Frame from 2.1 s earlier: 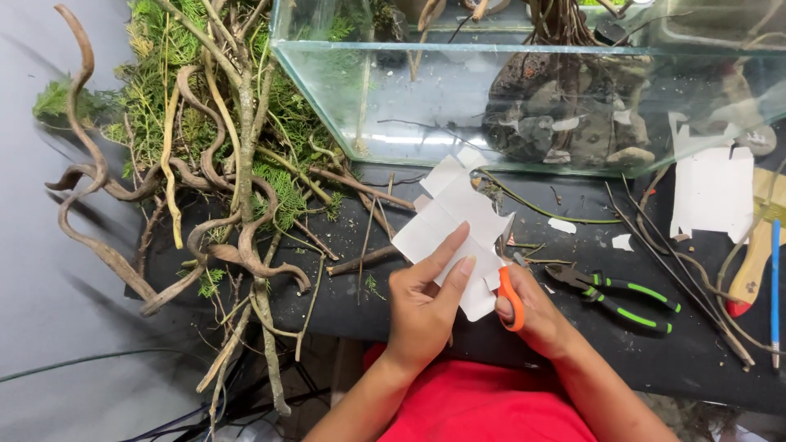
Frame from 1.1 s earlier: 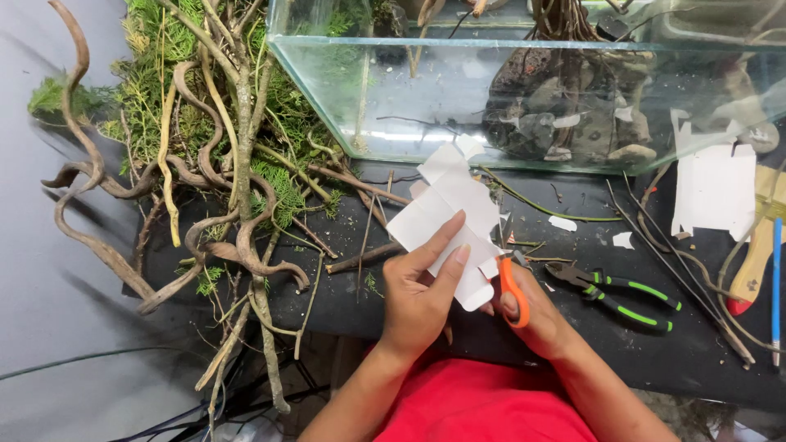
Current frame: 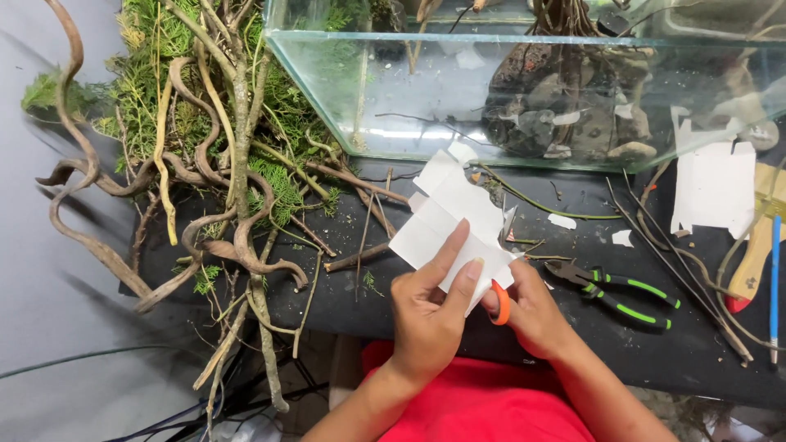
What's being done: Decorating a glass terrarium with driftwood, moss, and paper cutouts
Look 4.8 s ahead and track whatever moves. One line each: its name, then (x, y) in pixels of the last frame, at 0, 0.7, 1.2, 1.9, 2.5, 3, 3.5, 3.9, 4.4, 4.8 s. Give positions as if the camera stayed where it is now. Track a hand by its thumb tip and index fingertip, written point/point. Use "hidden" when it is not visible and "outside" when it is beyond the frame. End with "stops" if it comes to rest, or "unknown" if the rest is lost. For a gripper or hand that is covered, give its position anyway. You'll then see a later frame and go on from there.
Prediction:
orange-handled scissors: (500, 290) (506, 297) (506, 297) (501, 296) (501, 284) (504, 283) (502, 283) (506, 282) (513, 287) (518, 299)
unfolded white cardboard box: (451, 225) (451, 227) (451, 228) (449, 228) (448, 229) (451, 227) (451, 229) (456, 225) (464, 222) (469, 221)
left hand: (474, 269)/(466, 231) (472, 270)/(466, 231) (474, 271)/(469, 233) (476, 267)/(468, 235) (470, 258)/(464, 237) (471, 258)/(466, 234) (475, 261)/(468, 236) (474, 260)/(471, 235) (471, 258)/(475, 235) (463, 265)/(482, 239)
right hand: (484, 292)/(476, 283) (490, 302)/(482, 295) (488, 297)/(476, 282) (485, 299)/(484, 299) (487, 303)/(481, 301) (499, 306)/(491, 296) (492, 303)/(472, 290) (496, 306)/(493, 302) (508, 317)/(504, 316) (513, 327)/(524, 333)

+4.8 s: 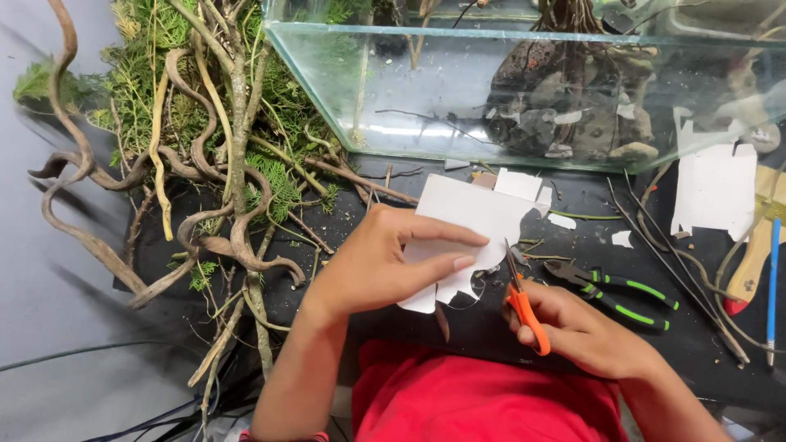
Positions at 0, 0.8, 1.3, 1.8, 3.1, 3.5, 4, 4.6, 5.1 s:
orange-handled scissors: (519, 300) (497, 281) (517, 281) (523, 283) (544, 280) (520, 285) (511, 283) (515, 284) (528, 289)
unfolded white cardboard box: (473, 221) (470, 206) (479, 206) (482, 205) (531, 192) (520, 197) (519, 200) (525, 206) (535, 214)
left hand: (466, 265)/(485, 240) (479, 234)/(480, 217) (487, 240)/(484, 230) (488, 241)/(484, 237) (481, 250)/(432, 210) (497, 237)/(480, 198) (498, 244)/(481, 203) (504, 249)/(489, 208) (501, 250)/(495, 208)
right hand: (514, 328)/(525, 334) (489, 307)/(484, 309) (518, 313)/(501, 307) (525, 316)/(514, 312) (544, 313)/(546, 317) (519, 314)/(521, 321) (511, 313)/(499, 315) (516, 315)/(505, 317) (527, 319)/(526, 328)

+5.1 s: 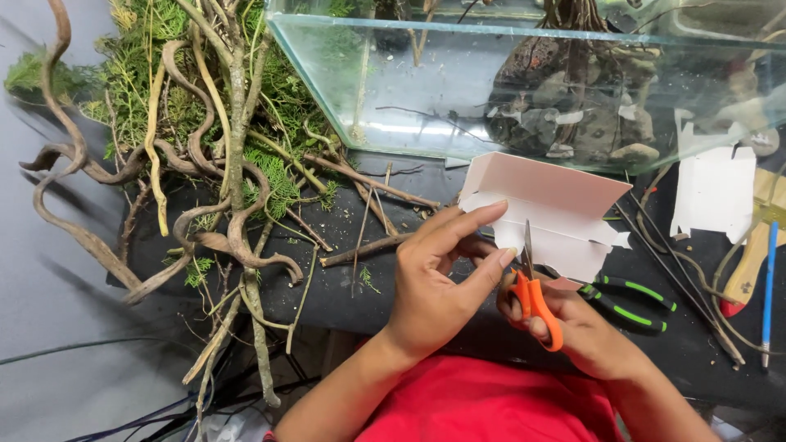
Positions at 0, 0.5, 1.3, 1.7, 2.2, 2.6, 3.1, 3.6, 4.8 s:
orange-handled scissors: (531, 290) (545, 296) (558, 299) (572, 313) (588, 316) (587, 302) (590, 309) (595, 319) (551, 320)
unfolded white cardboard box: (542, 215) (556, 223) (569, 228) (582, 248) (595, 250) (599, 240) (602, 252) (604, 260) (572, 223)
left hand: (506, 250)/(501, 208) (510, 259)/(515, 212) (518, 257)/(528, 214) (525, 280)/(544, 238) (534, 283)/(562, 240) (534, 273)/(562, 230) (533, 283)/(563, 242) (526, 288)/(564, 252) (506, 251)/(527, 219)
right hand: (529, 320)/(527, 329) (549, 332)/(545, 336) (568, 335)/(556, 337) (581, 346)/(556, 328) (611, 352)/(586, 338) (612, 343)/(594, 330) (616, 348)/(584, 329) (620, 357)/(590, 336) (542, 355)/(529, 324)

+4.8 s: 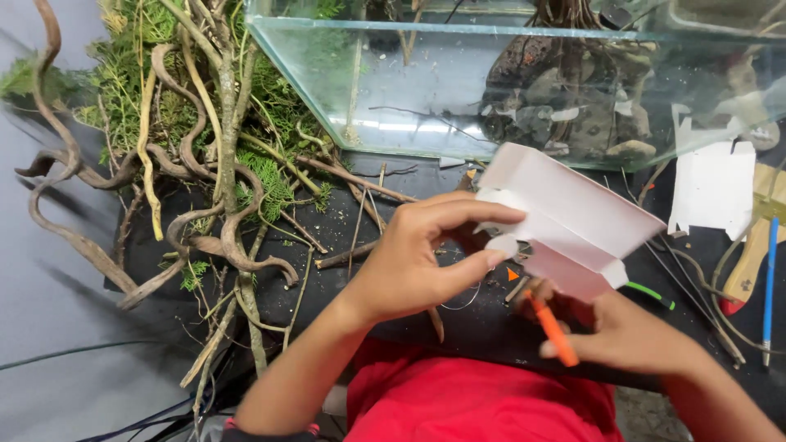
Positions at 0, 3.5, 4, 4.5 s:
orange-handled scissors: (547, 319) (462, 287) stops
unfolded white cardboard box: (565, 221) (460, 231) stops
small round white paper cutout: (501, 247) hidden hidden outside
right hand: (537, 354)/(524, 323) (478, 273)/(476, 268) (476, 273)/(475, 265) (479, 275)/(479, 270)

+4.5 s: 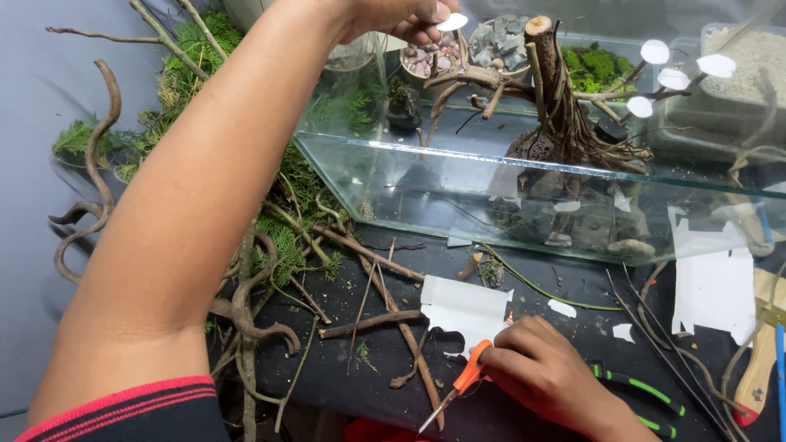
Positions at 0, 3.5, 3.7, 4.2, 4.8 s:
orange-handled scissors: (467, 376) (582, 294) (566, 297) (546, 293) (552, 303)
small round white paper cutout: (452, 22) hidden hidden hidden (359, 160)
right hand: (485, 365)/(485, 359) (594, 310)/(601, 298) (577, 312)/(594, 311) (552, 315)/(570, 310) (559, 316)/(578, 313)

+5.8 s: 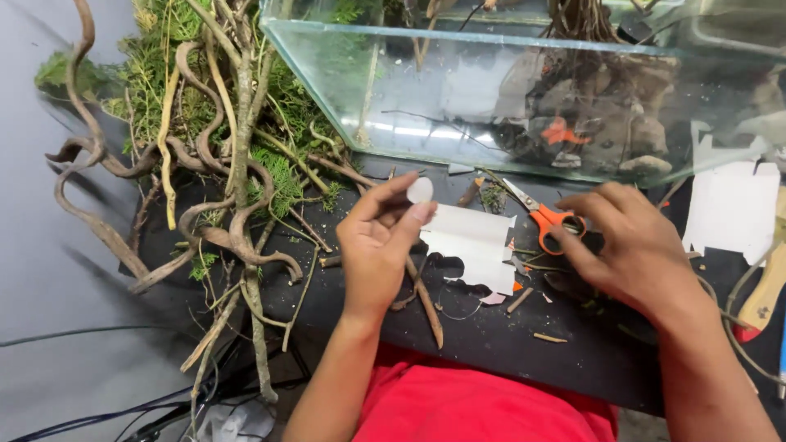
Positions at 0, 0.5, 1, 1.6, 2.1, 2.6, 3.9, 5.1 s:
unfolded white cardboard box: (470, 243) (470, 243) (468, 240) (384, 190) stops
small round white paper cutout: (420, 190) (397, 210) (390, 203) (416, 214) (461, 211) (462, 207) (435, 235) (577, 187)
blue lighter: hidden hidden hidden (472, 247) (472, 247) (472, 247) (545, 258) (632, 228)
left hand: (426, 208)/(415, 177) (404, 227)/(387, 199) (398, 218)/(383, 190) (425, 233)/(404, 199) (461, 222)/(455, 185) (455, 212)/(453, 196) (428, 233)/(446, 223) (458, 214)/(460, 204)
right hand: (557, 231)/(562, 206) (507, 257)/(515, 211) (508, 229)/(500, 213) (437, 215)/(426, 196) (469, 210)/(467, 191) (477, 211)/(469, 192) (515, 269)/(525, 265) (568, 199)/(590, 177)

